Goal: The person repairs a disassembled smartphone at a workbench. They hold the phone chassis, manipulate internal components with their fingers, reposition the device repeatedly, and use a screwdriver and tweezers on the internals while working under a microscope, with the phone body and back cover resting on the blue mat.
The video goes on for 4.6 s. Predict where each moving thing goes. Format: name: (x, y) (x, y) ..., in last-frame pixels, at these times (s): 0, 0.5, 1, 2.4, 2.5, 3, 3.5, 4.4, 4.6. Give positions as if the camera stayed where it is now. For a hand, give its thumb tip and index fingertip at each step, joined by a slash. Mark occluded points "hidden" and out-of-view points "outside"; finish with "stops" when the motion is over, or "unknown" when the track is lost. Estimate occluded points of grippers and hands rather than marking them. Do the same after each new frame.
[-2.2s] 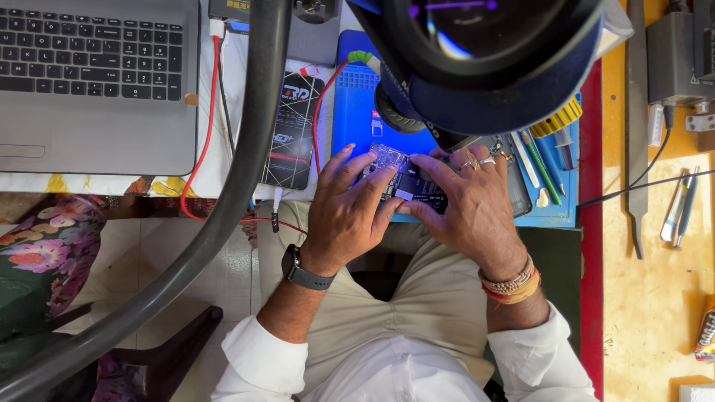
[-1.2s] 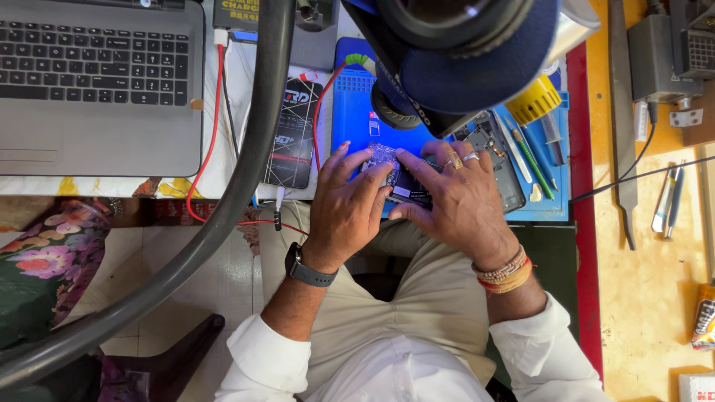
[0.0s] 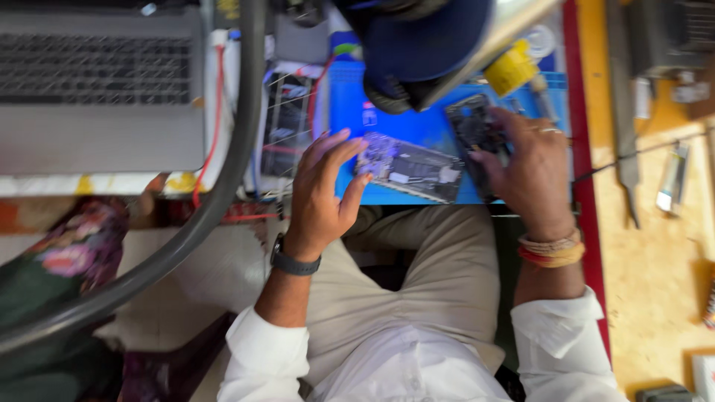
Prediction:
small black motherboard cover plate: (478, 127) (482, 119) (500, 113) (392, 263) (394, 263) (368, 254) (338, 229) (362, 166) (372, 161)
left hand: (366, 172)/(358, 143) (349, 163)/(340, 146) (352, 166)/(339, 143) (393, 279)/(402, 238) (388, 283)/(399, 240) (372, 281)/(372, 222) (353, 258)/(340, 197) (367, 192)/(370, 137) (373, 187)/(379, 135)
right hand: (473, 156)/(490, 109) (488, 141)/(494, 137) (526, 120)/(525, 119) (406, 229)/(416, 208) (403, 232)/(413, 211) (385, 207)/(396, 162) (367, 213)/(373, 156) (385, 205)/(394, 161) (401, 195)/(414, 160)

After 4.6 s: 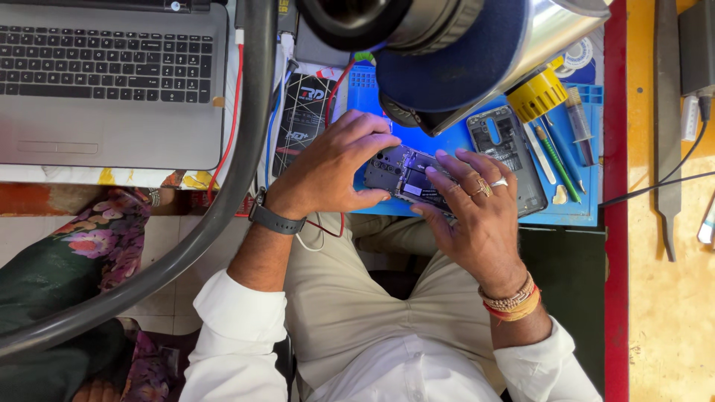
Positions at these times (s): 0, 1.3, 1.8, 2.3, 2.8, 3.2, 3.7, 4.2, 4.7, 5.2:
opened smartphone chassis: (419, 180) (421, 179) (426, 173) (428, 175) (427, 178) (418, 213) (421, 281) (415, 295) (410, 296) (404, 301)
small black motherboard cover plate: (385, 171) (391, 171) (403, 165) (402, 164) (395, 162) (387, 188) (403, 241) (408, 257) (406, 261) (405, 263)
left hand: (386, 195)/(396, 143) (390, 192)/(403, 145) (400, 186)/(412, 145) (400, 196)/(412, 143) (374, 194)/(361, 184) (378, 206)/(388, 202) (383, 245)/(395, 240) (388, 255)/(396, 252) (391, 260)/(397, 257) (396, 258)/(400, 258)
right hand: (413, 206)/(430, 172) (399, 205)/(416, 158) (405, 200)/(424, 157) (430, 209)/(457, 136) (435, 207)/(470, 124) (420, 242)/(472, 178) (440, 266)/(437, 234) (428, 266)/(419, 254) (424, 264)/(417, 263) (422, 261)/(411, 260)

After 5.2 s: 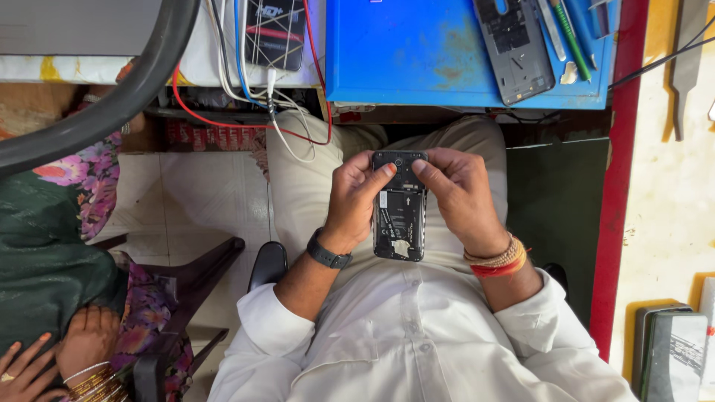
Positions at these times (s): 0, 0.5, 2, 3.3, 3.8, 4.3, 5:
small black motherboard cover plate: (399, 170) (393, 168) (381, 162) (405, 176) (414, 168) (416, 159) (406, 164)
left hand: (390, 165)/(393, 166) (383, 161)/(389, 161) (400, 166)/(383, 153) (418, 187)/(399, 153) (401, 157)/(403, 161) (399, 159)/(399, 160) (383, 162)/(397, 166)
right hand: (417, 165)/(406, 166) (426, 164)/(408, 165) (412, 183)/(406, 170) (419, 174)/(414, 167) (424, 173)/(422, 164) (426, 166)/(423, 155) (420, 167)/(415, 161)

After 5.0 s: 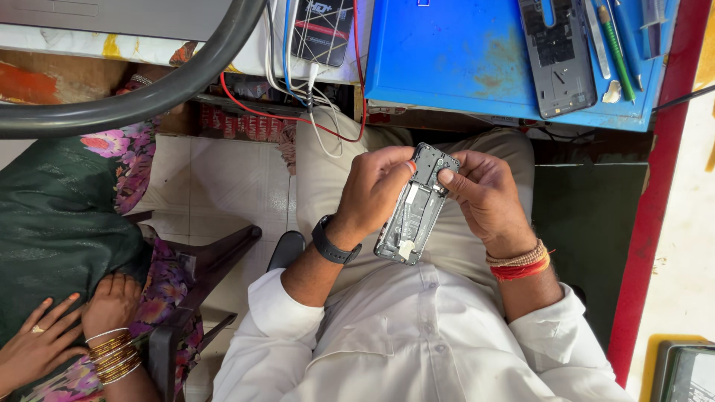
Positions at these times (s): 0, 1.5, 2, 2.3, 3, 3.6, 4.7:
opened smartphone chassis: (416, 204) (448, 144) (452, 85) (460, 59) (457, 45) (445, 47) (450, 55)
small black motherboard cover plate: (432, 168) (458, 131) (484, 80) (493, 60) (490, 52) (482, 59) (496, 60)
left hand: (410, 163)/(423, 169) (443, 139)/(444, 100) (439, 125)/(472, 67) (447, 113)/(484, 55) (445, 102)/(472, 54) (427, 83)/(459, 63) (487, 108)/(500, 59)
right hand: (445, 173)/(440, 166) (450, 140)/(449, 124) (466, 115)/(473, 99) (500, 119)/(525, 102) (465, 103)/(474, 84) (455, 115)/(463, 95) (491, 125)/(498, 120)

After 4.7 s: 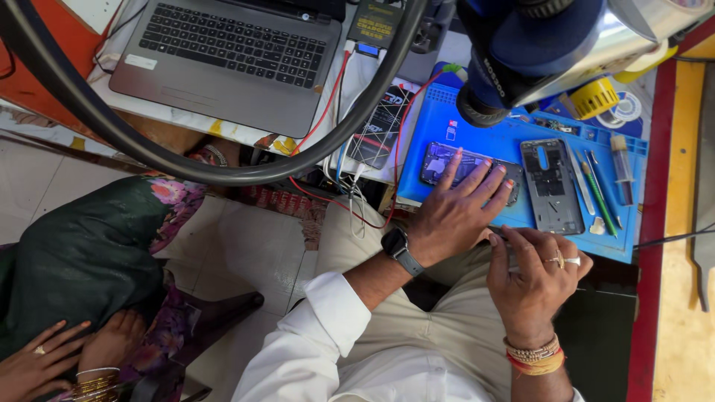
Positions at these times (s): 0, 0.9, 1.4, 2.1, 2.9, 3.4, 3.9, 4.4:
slim precision screwdriver: hidden hidden hidden (375, 65) (480, 222) (617, 260) (503, 240) (487, 233)
left hand: (494, 219)/(506, 182) (508, 216)/(521, 180) (520, 209)/(534, 184) (523, 216)/(532, 183) (487, 229)/(497, 184) (473, 226)/(493, 185) (449, 220)/(493, 188) (459, 225)/(495, 190)
right hand: (496, 233)/(503, 230) (359, 95)/(363, 99) (339, 92)/(309, 80) (370, 52)/(367, 46) (477, 231)/(473, 202) (614, 248)/(616, 249) (487, 239)/(495, 211) (487, 230)/(494, 203)

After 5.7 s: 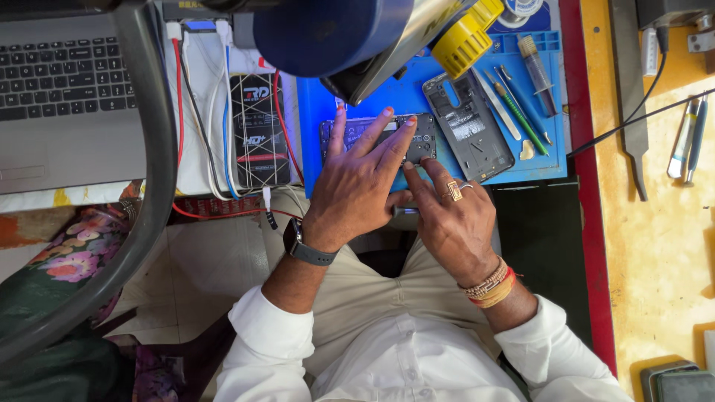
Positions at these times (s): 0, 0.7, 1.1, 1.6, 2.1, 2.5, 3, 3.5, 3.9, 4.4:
slim precision screwdriver: (413, 210) (415, 210) (420, 208) (423, 207) (427, 210) (429, 212) (430, 213) (425, 208) (428, 196) (427, 195)
left hand: (411, 199)/(410, 121) (400, 175)/(412, 125) (399, 173)/(413, 123) (414, 160)/(423, 109) (417, 132)/(423, 97) (413, 116)/(421, 91) (410, 110)/(419, 89) stops
right hand: (426, 199)/(405, 164) (432, 202)/(410, 164) (434, 195)/(420, 160) (434, 191)/(422, 162) (431, 187)/(430, 163) (435, 189)/(433, 166) (434, 192)/(433, 170) (430, 193)/(421, 166) (431, 176)/(430, 154) (431, 173)/(430, 155)

